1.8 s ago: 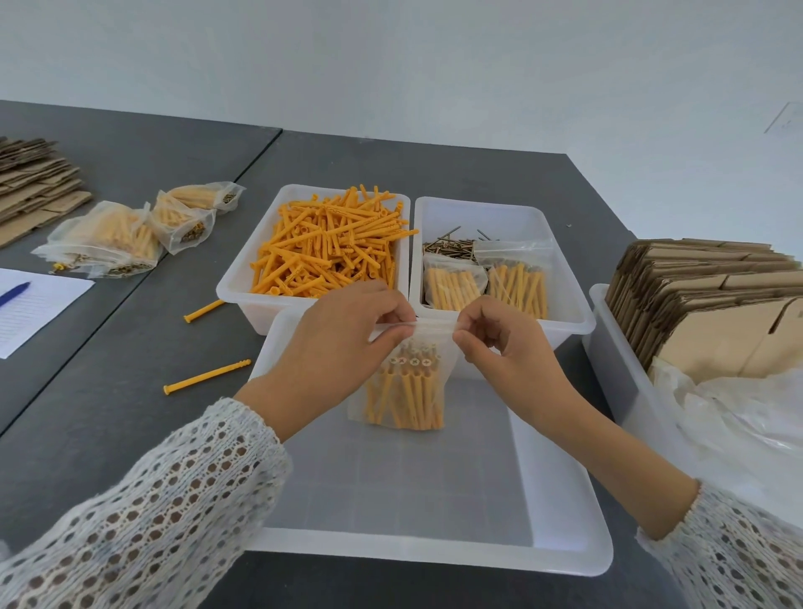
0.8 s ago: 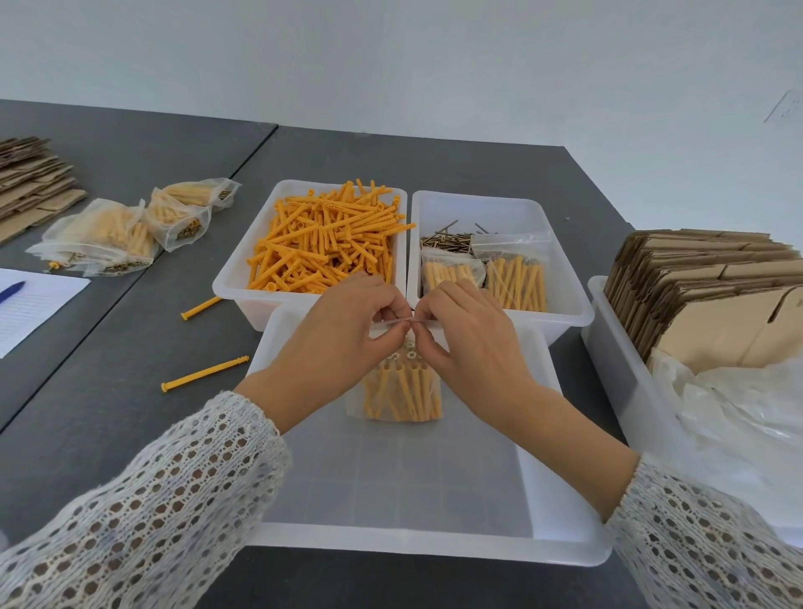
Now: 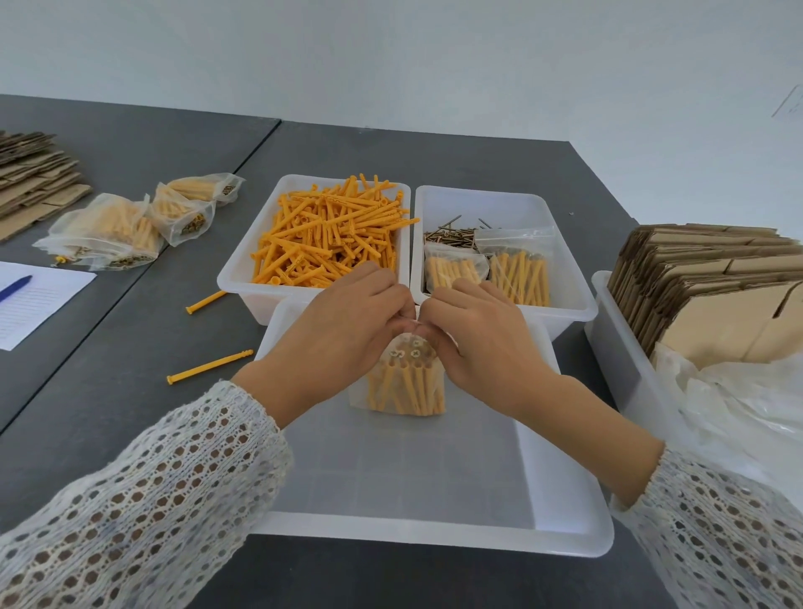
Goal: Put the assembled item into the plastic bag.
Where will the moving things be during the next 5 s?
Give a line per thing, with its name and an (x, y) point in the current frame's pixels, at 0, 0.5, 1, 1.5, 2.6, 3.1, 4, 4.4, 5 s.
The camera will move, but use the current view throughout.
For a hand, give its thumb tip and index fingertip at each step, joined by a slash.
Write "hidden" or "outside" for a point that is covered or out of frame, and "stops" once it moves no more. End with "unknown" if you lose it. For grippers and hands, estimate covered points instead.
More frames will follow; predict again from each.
left hand: (412, 319)/(403, 321) (362, 324)/(357, 328) (370, 321)/(356, 328) (377, 316)/(371, 326) (406, 315)/(404, 318) (416, 314)/(411, 314) (407, 314)/(403, 318) (404, 322)/(397, 328) (399, 331)/(395, 335)
right hand: (426, 316)/(434, 331) (434, 326)/(436, 338) (464, 329)/(469, 341) (461, 328)/(469, 341) (442, 322)/(441, 324) (419, 317)/(425, 317) (435, 306)/(443, 318) (472, 323)/(476, 335) (472, 354)/(483, 355)

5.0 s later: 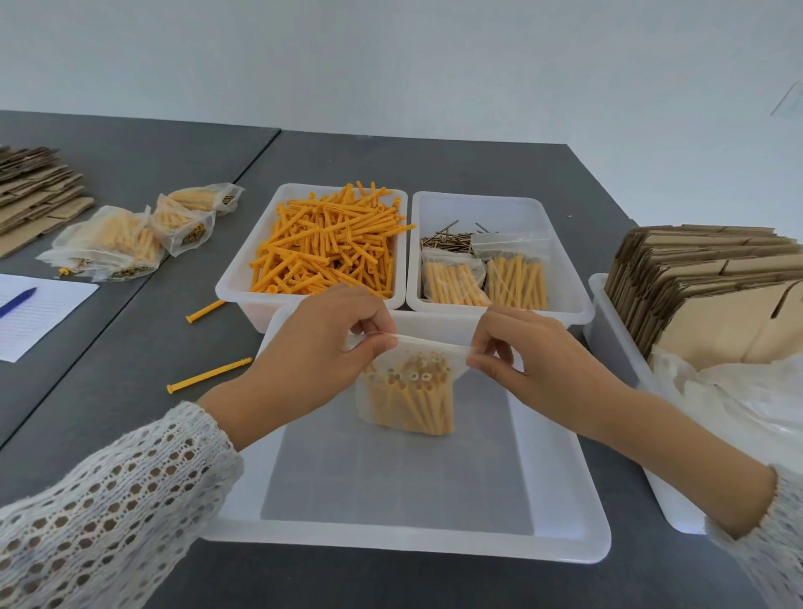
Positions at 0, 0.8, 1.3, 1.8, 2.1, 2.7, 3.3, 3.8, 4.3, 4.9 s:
clear zip bag of orange wall plugs and screws: (410, 387) (415, 385) (415, 386) (418, 386) (421, 381) (422, 378) (423, 377) (418, 378) (427, 382) (429, 374)
left hand: (394, 337)/(390, 342) (422, 330)/(422, 331) (430, 332)/(428, 329) (432, 331)/(433, 328) (434, 330)/(435, 329) (448, 327)/(446, 325) (457, 327)/(448, 325) (440, 333)/(440, 336) (378, 331)/(370, 339) (389, 315)/(392, 321)
right hand: (467, 360)/(478, 361) (453, 333)/(453, 337) (442, 337)/(445, 339) (443, 334)/(449, 337) (445, 333)/(448, 336) (463, 332)/(466, 332) (454, 327)/(462, 331) (457, 332)/(473, 349) (480, 337)/(501, 362) (479, 334)/(487, 351)

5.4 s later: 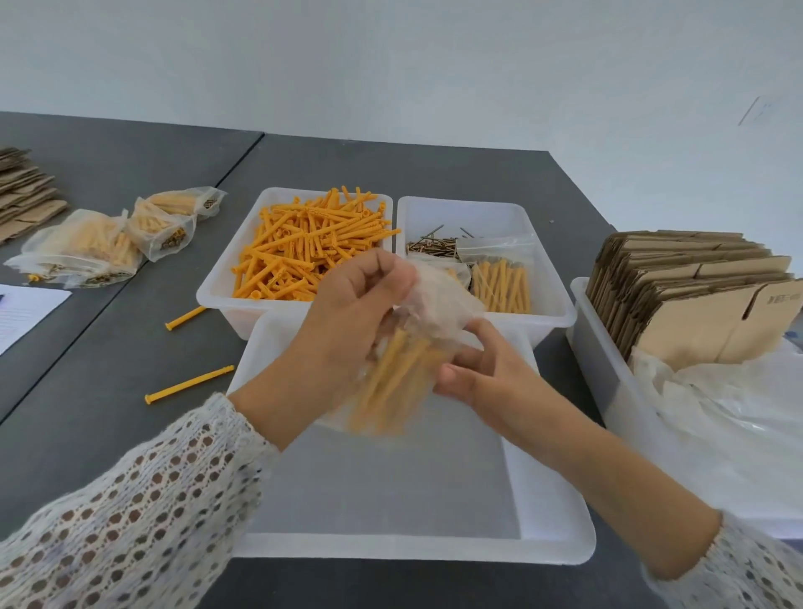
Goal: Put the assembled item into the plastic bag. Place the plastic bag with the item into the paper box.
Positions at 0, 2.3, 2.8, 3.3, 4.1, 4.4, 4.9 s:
clear zip bag of orange wall plugs and screws: (401, 358) (512, 276) stops
small brown cardboard box: (715, 330) (715, 330) hidden hidden (481, 389) (480, 396) (485, 426)
large translucent white plastic tray: (391, 446) hidden (192, 423) stops

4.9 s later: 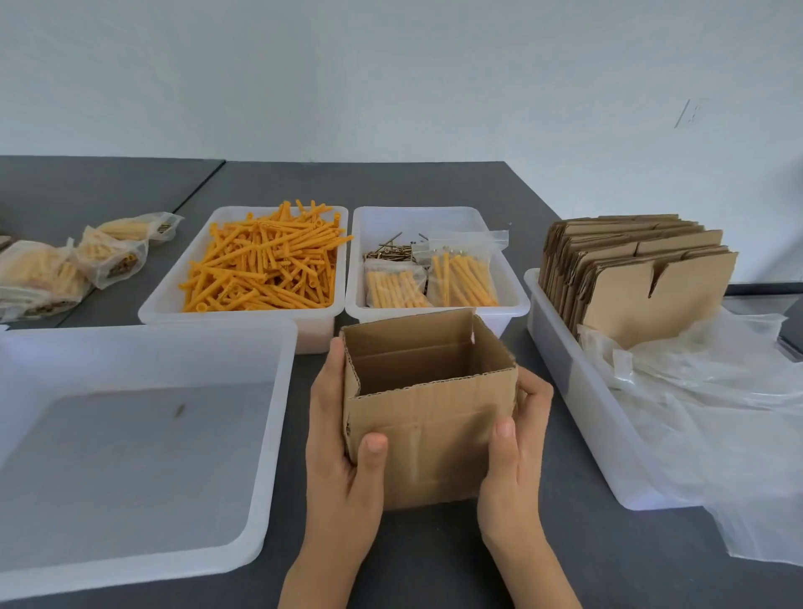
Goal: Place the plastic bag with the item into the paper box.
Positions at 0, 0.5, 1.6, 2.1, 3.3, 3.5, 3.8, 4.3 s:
small brown cardboard box: (427, 412) (430, 424) (423, 439) (424, 443) (442, 390) (431, 401) (432, 399) (435, 434)
left hand: (379, 419)/(327, 338) (368, 419)/(333, 343) (377, 427)/(344, 362) (372, 405)/(399, 373) (386, 353)/(366, 301) (358, 418)/(417, 407) (379, 428)/(400, 408) (434, 473)/(363, 357)
right hand: (502, 400)/(496, 356) (516, 408)/(477, 363) (465, 414)/(488, 340) (472, 386)/(443, 385) (552, 507)/(568, 479) (391, 548)/(483, 429) (408, 489)/(459, 414) (454, 511)/(456, 429)

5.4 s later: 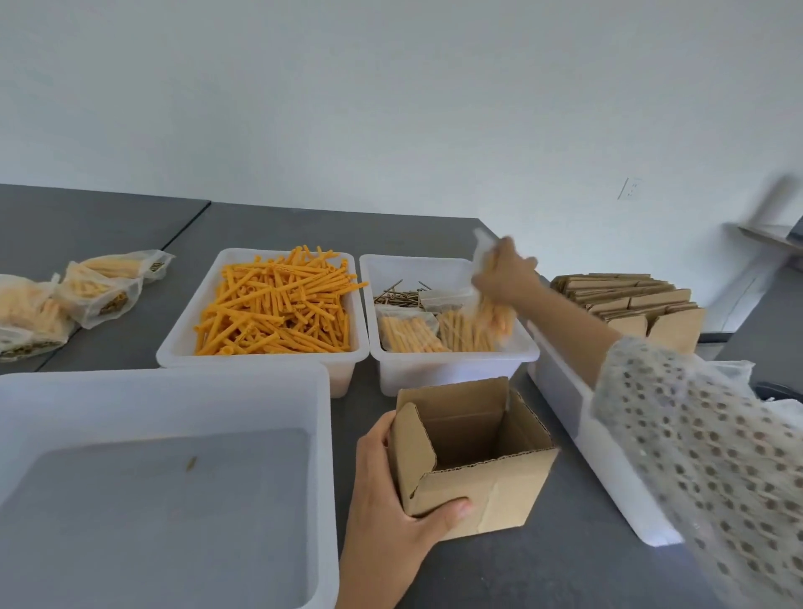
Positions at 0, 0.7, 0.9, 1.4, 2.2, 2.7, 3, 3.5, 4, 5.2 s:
clear zip bag of orange wall plugs and screws: (493, 295) (484, 397) (471, 421) (466, 438) (457, 466) (457, 466) hidden hidden hidden hidden
clear zip bag of orange wall plugs and screws: (408, 331) (408, 331) (408, 331) (408, 331) (417, 336) (476, 321) (463, 431) (442, 469) (492, 386) (492, 386)
small brown cardboard box: (469, 460) (470, 468) (471, 469) (468, 468) (465, 467) (470, 469) (467, 476) (472, 471) (479, 413) (519, 390)
small brown cardboard box: (661, 333) (661, 333) (661, 333) (661, 333) (661, 333) (661, 333) (661, 333) (661, 333) (642, 354) (766, 231)
left hand: (475, 503)/(405, 413) (477, 509)/(406, 412) (480, 508)/(408, 410) (474, 508)/(401, 405) (474, 502)/(405, 410) (474, 501)/(403, 410) (473, 509)/(402, 411) (474, 515)/(402, 411) (481, 466)/(422, 367) (561, 512)/(519, 454)
right hand: (482, 278)/(494, 259) (472, 412)/(482, 359) (479, 449)/(451, 411) (424, 474)/(421, 491) (393, 330)/(413, 297) (472, 328)/(455, 297) (485, 449)/(463, 416) (437, 468)/(406, 457) (651, 307)/(625, 290) outside

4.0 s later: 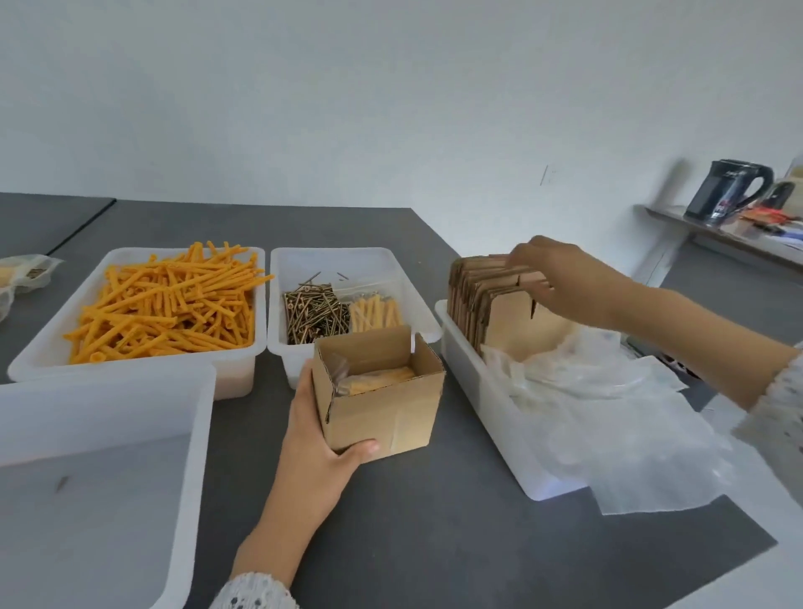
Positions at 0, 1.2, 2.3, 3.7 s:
small brown cardboard box: (378, 396) (380, 369) stops
small brown cardboard box: (529, 326) (610, 201) (374, 484) (371, 497)
left hand: (379, 446)/(317, 356) (425, 479)/(384, 429) (424, 552)/(278, 426) (307, 475)/(328, 426)
right hand: (528, 281)/(508, 268) (711, 126)/(736, 147) (440, 443)/(446, 410) (431, 443)/(396, 445)

